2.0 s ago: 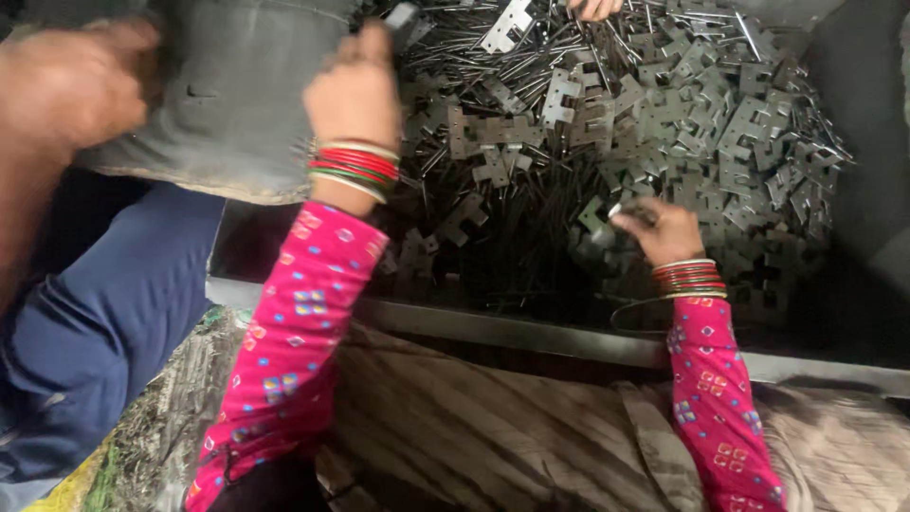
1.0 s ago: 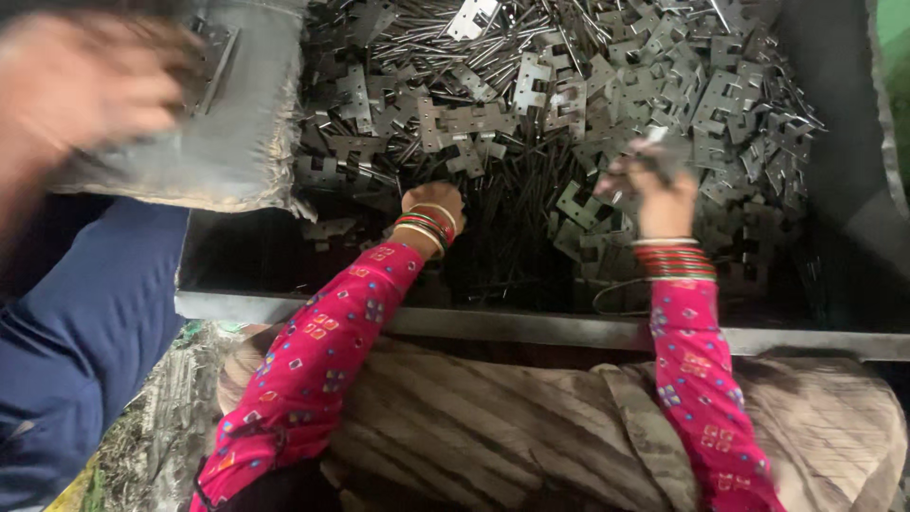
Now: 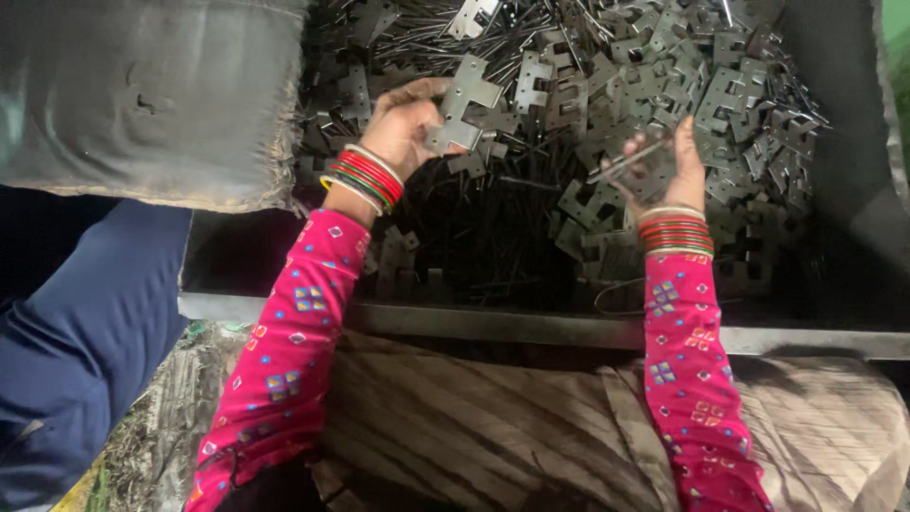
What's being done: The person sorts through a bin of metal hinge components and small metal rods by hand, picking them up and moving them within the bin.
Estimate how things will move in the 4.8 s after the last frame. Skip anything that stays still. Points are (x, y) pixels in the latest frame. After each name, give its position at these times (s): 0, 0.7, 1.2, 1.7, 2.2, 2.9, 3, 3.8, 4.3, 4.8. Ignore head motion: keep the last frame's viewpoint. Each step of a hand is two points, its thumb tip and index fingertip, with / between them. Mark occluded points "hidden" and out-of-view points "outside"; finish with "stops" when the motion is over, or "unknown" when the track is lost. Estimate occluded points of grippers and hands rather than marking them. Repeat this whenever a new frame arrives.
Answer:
notched steel hinge leaf: (648, 171) (376, 19) (192, 73) stops
two-tab steel hinge leaf: (464, 105) (353, 32) (164, 73) stops
two-tab steel hinge leaf: hidden hidden hidden hidden (477, 163) (499, 140) (493, 140) (450, 107) (139, 45) (115, 84)
notched steel hinge leaf: hidden hidden hidden hidden (598, 184) (610, 141) (606, 142) (469, 103) (156, 47) (146, 80)
left hand: (445, 118)/(462, 90) (348, 89)/(345, 60) (380, 112)/(371, 72) (462, 176)/(474, 157) (466, 149)/(461, 135) (477, 162)/(496, 125) (481, 145)/(489, 128) (430, 134)/(431, 101) (130, 53)/(113, 32) (449, 263)/(446, 262)
right hand: (667, 126)/(652, 139) (571, 210)/(581, 172) (563, 219)/(572, 186) (551, 220)/(560, 187) (627, 174)/(639, 155) (590, 156)/(611, 162) (596, 150)/(617, 153) (539, 210)/(548, 193) (561, 244)/(569, 198) (638, 157)/(629, 143)

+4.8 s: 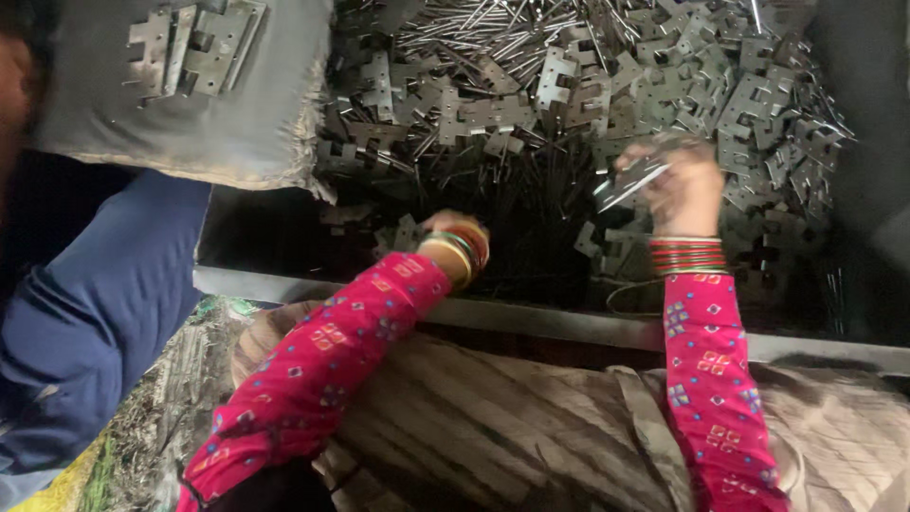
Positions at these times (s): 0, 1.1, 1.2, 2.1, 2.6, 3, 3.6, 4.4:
notched steel hinge leaf: (640, 168) (640, 203) (610, 208) (327, 117) (121, 50) stops
two-tab steel hinge leaf: hidden (496, 128) (513, 158) (251, 89) (91, 48) stops
notched steel hinge leaf: hidden hidden hidden hidden (688, 176) (592, 190) (538, 218) (660, 183)
left hand: (460, 256)/(457, 255) (502, 122)/(499, 112) (531, 164)/(526, 155) (106, 14)/(95, 7) (442, 207)/(429, 197) (417, 219)/(417, 212) (433, 213)/(428, 201) (454, 187)/(454, 174)
right hand: (664, 160)/(655, 145) (643, 159)/(624, 161) (615, 169)/(589, 173) (581, 252)/(596, 218) (751, 154)/(696, 147) (562, 202)/(577, 196) (521, 232)/(549, 224) (692, 144)/(667, 155)

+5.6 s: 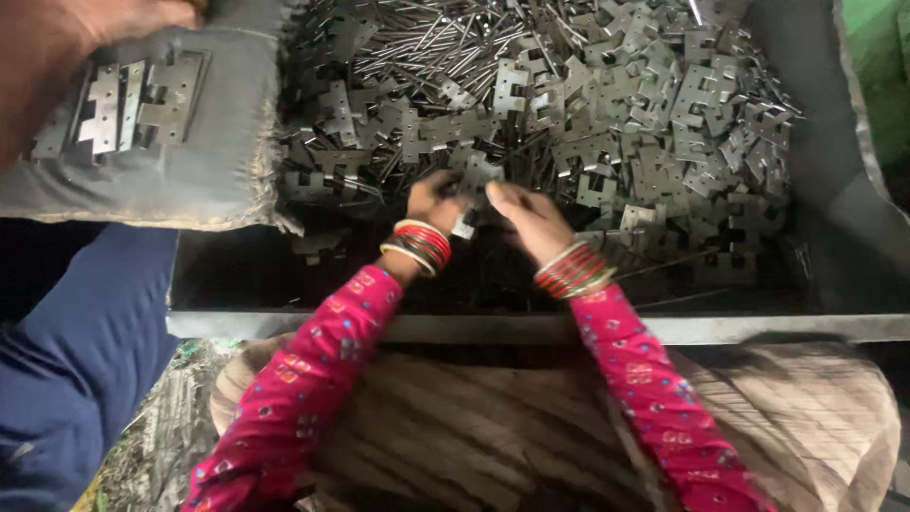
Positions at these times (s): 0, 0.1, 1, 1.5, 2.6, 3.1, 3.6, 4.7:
notched steel hinge leaf: (491, 192) (486, 192) (605, 187) (707, 121) (530, 230) (602, 186) (561, 203) hidden
two-tab steel hinge leaf: (471, 192) (466, 191) (494, 288) (490, 206) hidden hidden hidden hidden
two-tab steel hinge leaf: hidden hidden hidden hidden (494, 162) (483, 149) (523, 213) hidden
left hand: (466, 197)/(460, 175) (453, 192)/(451, 170) (482, 285)/(487, 276) (484, 209)/(489, 194) (481, 178)/(483, 168) (467, 158)/(473, 159) (530, 225)/(523, 199) (188, 128)/(176, 110)
right hand: (506, 186)/(494, 177) (522, 206)/(522, 188) (595, 190)/(603, 182) (696, 170)/(713, 139) (533, 230)/(535, 222) (577, 190)/(571, 187) (582, 177)/(558, 191) (388, 320)/(402, 295)

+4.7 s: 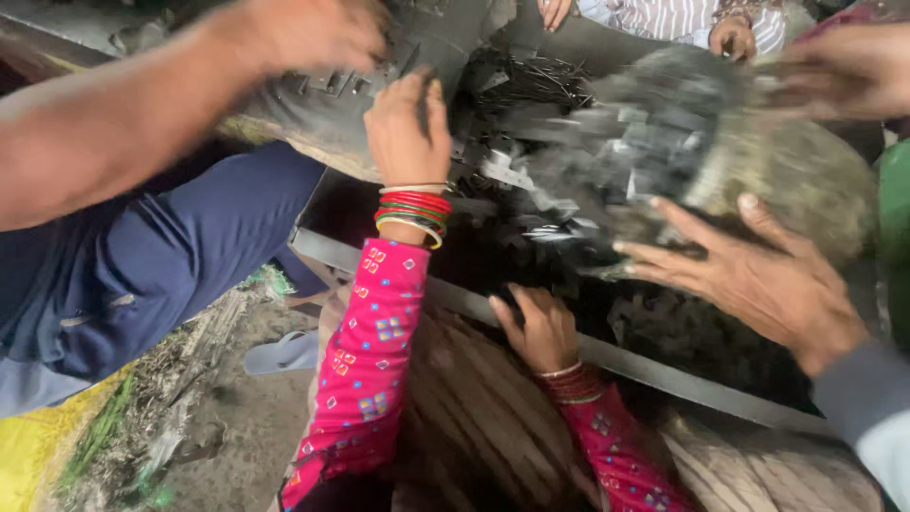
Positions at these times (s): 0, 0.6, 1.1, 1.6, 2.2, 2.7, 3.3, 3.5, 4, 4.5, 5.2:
notched steel hinge leaf: hidden hidden hidden hidden hidden hidden hidden hidden (599, 263) (817, 240) (662, 256)
left hand: (440, 92)/(433, 76) (440, 107)/(438, 105) (449, 115)/(448, 118) (444, 110)/(440, 115) (448, 112)/(445, 120) (454, 113)/(450, 117) (545, 177)/(533, 173) (565, 226)/(557, 220) (579, 238)/(574, 231) (636, 250)/(629, 237) (643, 221)/(638, 218)
right hand: (496, 301)/(511, 285) (491, 300)/(505, 292) (490, 298)/(506, 292) (492, 298)/(509, 291) (493, 298)/(511, 290) (495, 299)/(511, 291) (527, 287)/(544, 284) (585, 268)/(607, 270) (577, 275)/(584, 270) (791, 274)/(790, 251) (649, 272)/(656, 268)

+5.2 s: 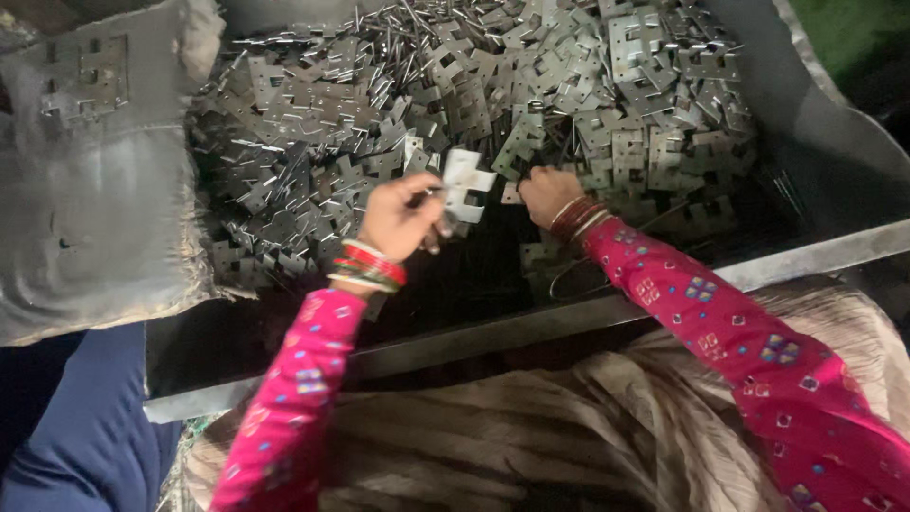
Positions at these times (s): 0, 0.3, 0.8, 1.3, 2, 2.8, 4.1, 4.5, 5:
notched steel hinge leaf: (518, 191) (552, 149) (471, 220) (53, 179) (71, 204) (71, 204) hidden hidden hidden
two-tab steel hinge leaf: (464, 186) (367, 200) (445, 211) (29, 185) (46, 207) (46, 207) hidden hidden hidden
notched steel hinge leaf: hidden hidden hidden hidden (597, 161) (625, 146) (92, 171) (85, 197) (85, 197)
two-tab steel hinge leaf: hidden hidden hidden hidden hidden (370, 188) (69, 176) (60, 202) (60, 202)
notched steel hinge leaf: hidden hidden hidden hidden hidden hidden (576, 205) (670, 180) (591, 202)
left hand: (442, 198)/(442, 192) (333, 185)/(365, 174) (473, 233)/(455, 201) (71, 194)/(38, 167) (458, 233)/(456, 220) (379, 180)/(384, 164) (97, 174)/(72, 155) (433, 234)/(431, 236) (440, 248)/(438, 245)
right hand: (528, 202)/(533, 194) (540, 171)/(548, 161) (491, 193)/(475, 192) (540, 243)/(533, 220) (612, 129)/(591, 137) (612, 126)/(602, 130) (595, 186)/(598, 176) (700, 143)/(667, 137) (481, 308)/(478, 292)

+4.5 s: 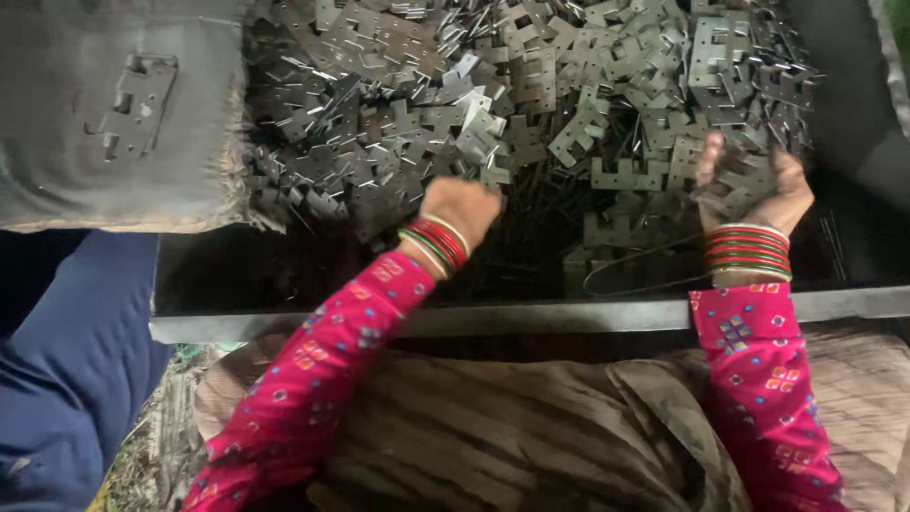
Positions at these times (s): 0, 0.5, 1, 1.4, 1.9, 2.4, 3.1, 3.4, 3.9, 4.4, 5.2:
notched steel hinge leaf: (742, 178) (655, 188) (568, 199) (618, 190) (518, 182) (80, 71) (123, 101) (123, 101) hidden hidden hidden
two-tab steel hinge leaf: hidden hidden hidden (441, 77) (490, 181) (58, 73) (95, 98) (95, 98) hidden hidden hidden
notched steel hinge leaf: hidden hidden hidden hidden hidden hidden (692, 130) (522, 186) (506, 240) (558, 207) hidden
two-tab steel hinge leaf: hidden hidden hidden hidden hidden hidden hidden hidden (472, 167) (486, 189) hidden
left hand: (481, 197)/(478, 199) (482, 214)/(480, 211) (483, 208)/(490, 192) (438, 107)/(418, 71) (474, 172)/(476, 154) (110, 96)/(32, 51) (445, 178)/(441, 169) (446, 175)/(432, 156) (450, 135)/(451, 138) (510, 179)/(488, 161) (184, 78)/(112, 30)
right hand: (788, 141)/(750, 131) (515, 280)/(514, 264) (549, 231)/(551, 205) (618, 161)/(588, 156) (532, 197)/(520, 173) (593, 229)/(589, 193) (697, 122)/(691, 109) (541, 213)/(524, 176) (514, 260)/(510, 236) (558, 172)/(534, 168) (604, 188)/(614, 156)

